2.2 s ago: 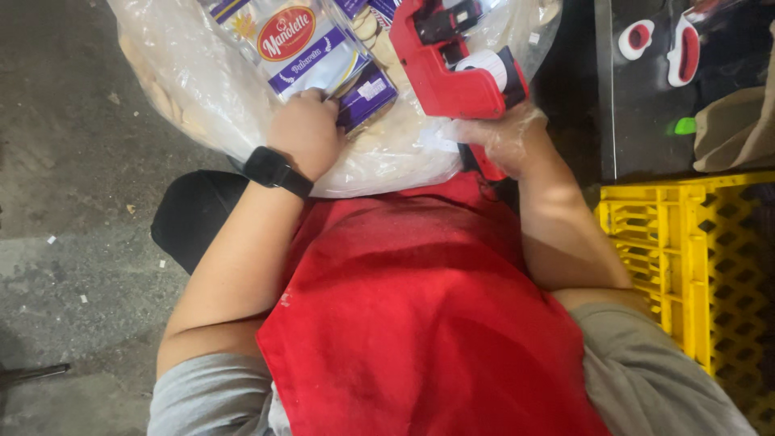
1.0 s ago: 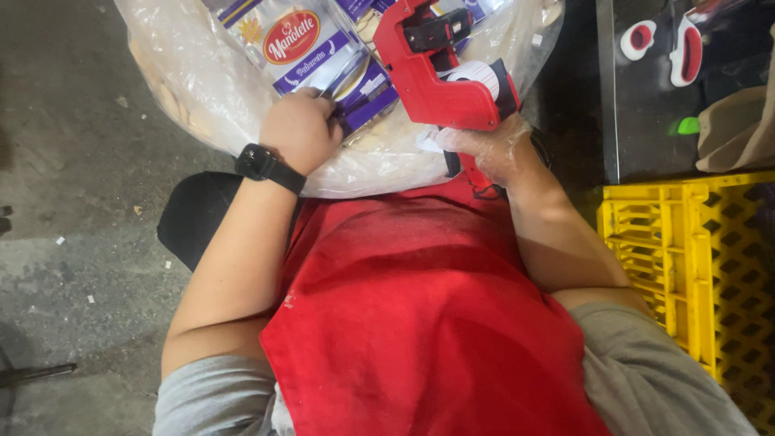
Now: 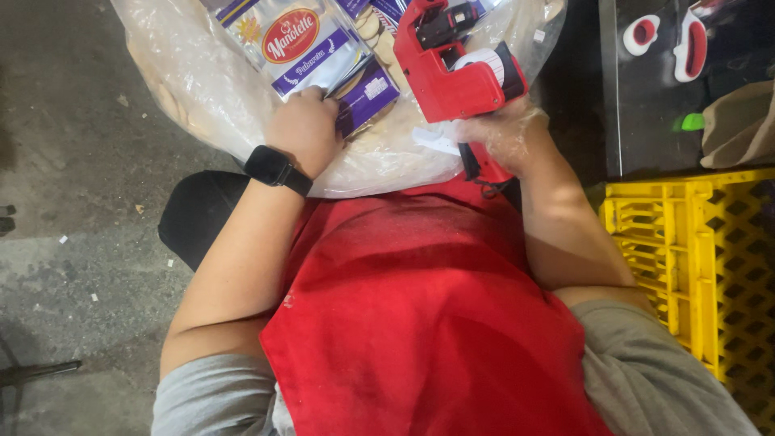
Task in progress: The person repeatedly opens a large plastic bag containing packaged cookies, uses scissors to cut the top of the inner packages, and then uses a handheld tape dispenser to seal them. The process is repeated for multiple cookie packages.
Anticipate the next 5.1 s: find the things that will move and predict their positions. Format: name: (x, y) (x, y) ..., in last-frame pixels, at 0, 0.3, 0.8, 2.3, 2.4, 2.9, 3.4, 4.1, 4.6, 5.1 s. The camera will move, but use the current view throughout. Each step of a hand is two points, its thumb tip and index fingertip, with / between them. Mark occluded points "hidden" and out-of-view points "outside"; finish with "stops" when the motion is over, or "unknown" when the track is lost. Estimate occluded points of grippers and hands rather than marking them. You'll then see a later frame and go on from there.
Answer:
red label gun: (455, 75) (446, 81) (448, 79) (428, 90) (427, 90) (416, 87) (346, 113) stops
stack of purple and silver Manolette bags: (308, 56) (309, 56) (312, 60) (305, 62) (304, 62) (272, 36) (337, 95) (331, 99) (336, 88) (355, 63)
left hand: (335, 131)/(331, 113) (339, 126)/(333, 119) (333, 126)/(330, 119) (326, 128)/(316, 118) (326, 123)/(317, 116) (278, 96)/(250, 64) (248, 106)/(261, 99) (275, 125)/(218, 80) (261, 123)/(251, 106) (288, 95)/(266, 66)
right hand: (459, 131)/(462, 100) (444, 137)/(451, 107) (444, 131)/(451, 95) (431, 144)/(440, 109) (429, 142)/(439, 107) (422, 95)/(432, 75) (426, 52)/(397, 50) (390, 94)/(399, 51) (387, 76)/(401, 17) (417, 81)/(425, 45)

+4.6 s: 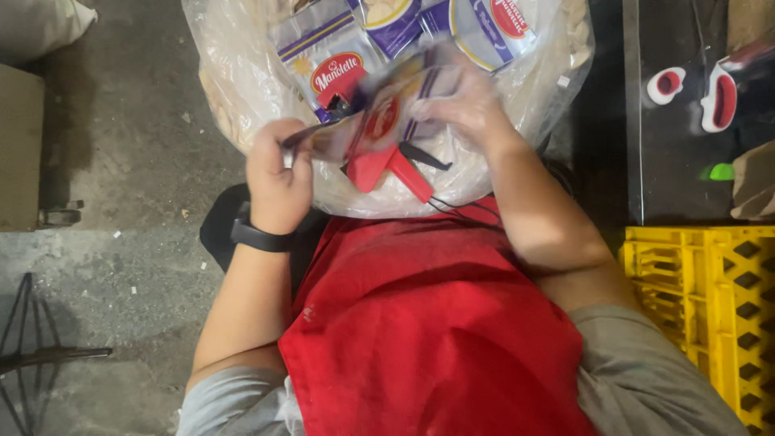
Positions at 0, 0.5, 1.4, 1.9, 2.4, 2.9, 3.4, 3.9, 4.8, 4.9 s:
red and white scissors: (695, 88) (695, 88) (695, 88) (695, 88) (664, 82) (591, 61) (406, 143) (413, 149) (422, 144) (427, 140)
stack of purple and silver Manolette bags: (369, 119) (389, 98) (394, 111) (347, 77) (303, 72) (298, 51) (321, 49) (339, 65) (367, 77) (377, 85)
left hand: (300, 146)/(293, 131) (327, 123)/(310, 97) (327, 121)/(321, 112) (272, 107)/(272, 89) (224, 81)/(221, 71) (228, 77)/(230, 57) (251, 75)/(246, 53) (268, 88)/(266, 64) (297, 95)/(293, 74) (306, 99)/(300, 81)
right hand: (417, 110)/(434, 59) (445, 116)/(454, 84) (451, 127)/(457, 103) (556, 41)/(566, 27) (648, 81)/(688, 89) (594, 56)/(584, 56) (416, 174)/(397, 149) (413, 182)/(402, 155) (418, 181)/(413, 147) (420, 176)/(415, 143)

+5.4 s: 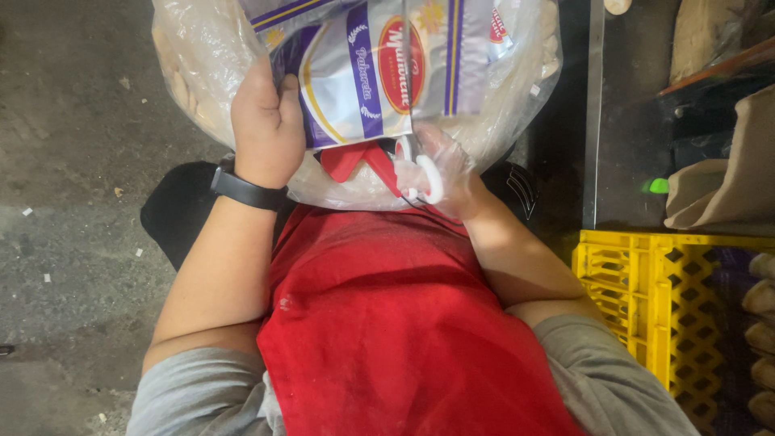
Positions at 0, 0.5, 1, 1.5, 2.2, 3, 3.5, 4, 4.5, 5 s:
red label gun: (351, 159) (351, 159) (351, 159) (351, 159) (351, 159) (351, 159) (351, 159) (351, 159) (354, 86) (422, 148)
red and white scissors: (413, 133) (424, 132) (412, 128) (603, 88) (635, 117) stops
stack of purple and silver Manolette bags: (366, 75) (383, 91) (364, 114) (303, 86) (277, 56) (631, 28) hidden hidden hidden hidden
stack of purple and silver Manolette bags: (281, 22) (281, 22) (281, 22) (281, 22) (281, 22) (281, 22) (281, 22) (281, 22) (281, 22) (320, 89)
bunch of cut-off bag tops: hidden hidden (427, 74) (409, 88) (398, 69) hidden hidden hidden hidden hidden
left hand: (290, 80)/(288, 53) (314, 88)/(321, 66) (317, 105)/(322, 87) (263, 94)/(263, 66) (234, 82)/(214, 42) (410, 95)/(405, 30) (246, 159)/(230, 130) (282, 149)/(279, 122) (335, 143)/(337, 128) (362, 145)/(353, 125)
right hand: (401, 161)/(399, 126) (404, 156)/(400, 130) (397, 147)/(394, 128) (561, 87)/(620, 73) (373, 91)/(433, 47) (642, 27)/(662, 5) unknown

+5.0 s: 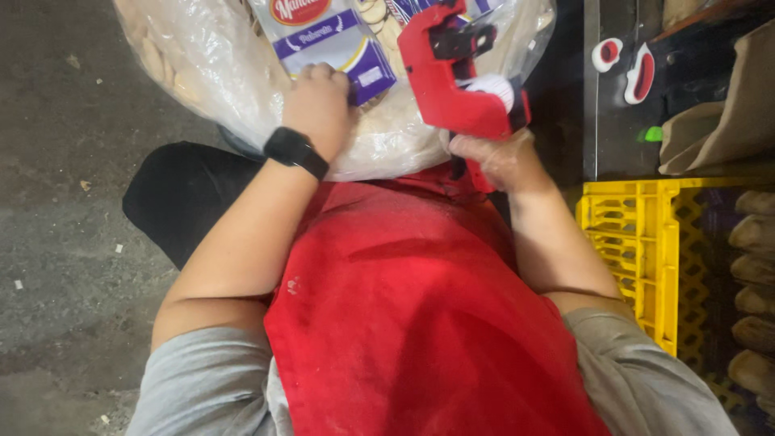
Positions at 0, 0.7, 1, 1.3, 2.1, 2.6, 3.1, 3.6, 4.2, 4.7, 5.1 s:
red label gun: (460, 87) (462, 70) (464, 66) (415, 75) (451, 60) (430, 70) (452, 62) (421, 97) (461, 60) (450, 62) (444, 65)
stack of purple and silver Manolette bags: (321, 39) (315, 33) (312, 29) (310, 29) (309, 31) (306, 31) (308, 31) (308, 33) stops
left hand: (354, 109)/(344, 87) (343, 95)/(337, 82) (345, 91)/(336, 88) (326, 71)/(328, 55) (329, 74)/(324, 75) (313, 71)/(315, 58) (339, 99)/(334, 85) (320, 82)/(324, 67) (344, 117)/(335, 95) (333, 94)/(331, 91) (331, 92)/(329, 88)
right hand: (456, 142)/(457, 116) (458, 130)/(464, 97) (449, 123)/(459, 94) (427, 128)/(433, 101) (443, 117)/(449, 92) (431, 126)/(432, 102) (446, 119)/(449, 99) (441, 138)/(447, 120) (449, 116)/(456, 96) (446, 118)/(451, 112) (444, 120)/(445, 100)

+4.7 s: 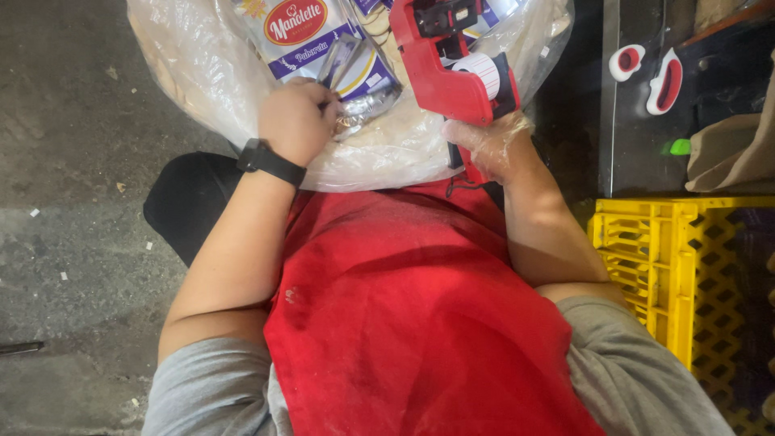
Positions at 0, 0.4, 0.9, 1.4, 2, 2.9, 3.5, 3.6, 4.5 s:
red label gun: (451, 73) (443, 78) (426, 112) (480, 63) (467, 67) (376, 109) stops
stack of purple and silver Manolette bags: (312, 48) (312, 48) (310, 50) (312, 49) (313, 50) (352, 73) (352, 65) (353, 67) (377, 63)
left hand: (335, 106)/(333, 102) (332, 104)/(331, 100) (323, 104)/(328, 82) (343, 122)/(336, 106) (331, 110)/(329, 102) (284, 94)/(304, 91) (274, 95)/(254, 46) (271, 93)/(245, 46) (301, 78)/(285, 48)
right hand: (449, 129)/(456, 122) (445, 133)/(447, 111) (442, 156)/(441, 135) (464, 112)/(468, 86) (456, 122)/(459, 92) (452, 96)/(428, 82) (424, 38)/(422, 21) (410, 66)/(410, 37) (436, 84)/(448, 52)

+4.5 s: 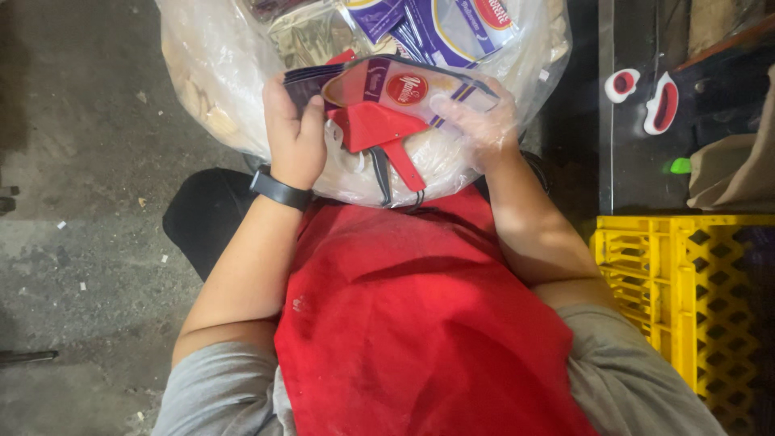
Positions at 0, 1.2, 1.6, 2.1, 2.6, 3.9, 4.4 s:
red and white scissors: (644, 91) (621, 100) (543, 92) (417, 114) (425, 116) (442, 114) (444, 109)
stack of purple and silver Manolette bags: (385, 87) (327, 59) (302, 33) outside outside (382, 33) (389, 60)
left hand: (314, 101)/(300, 74) (261, 75)/(253, 64) (229, 38)/(224, 38) (250, 5)/outside (277, 20)/outside (317, 41)/(318, 7) (331, 57)/(332, 25)
right hand: (441, 106)/(452, 78) (602, 96)/(633, 102) (537, 77)/(531, 74) (420, 142)/(401, 115) (420, 128)/(406, 116) (420, 152)/(421, 104) (420, 146)/(422, 106)

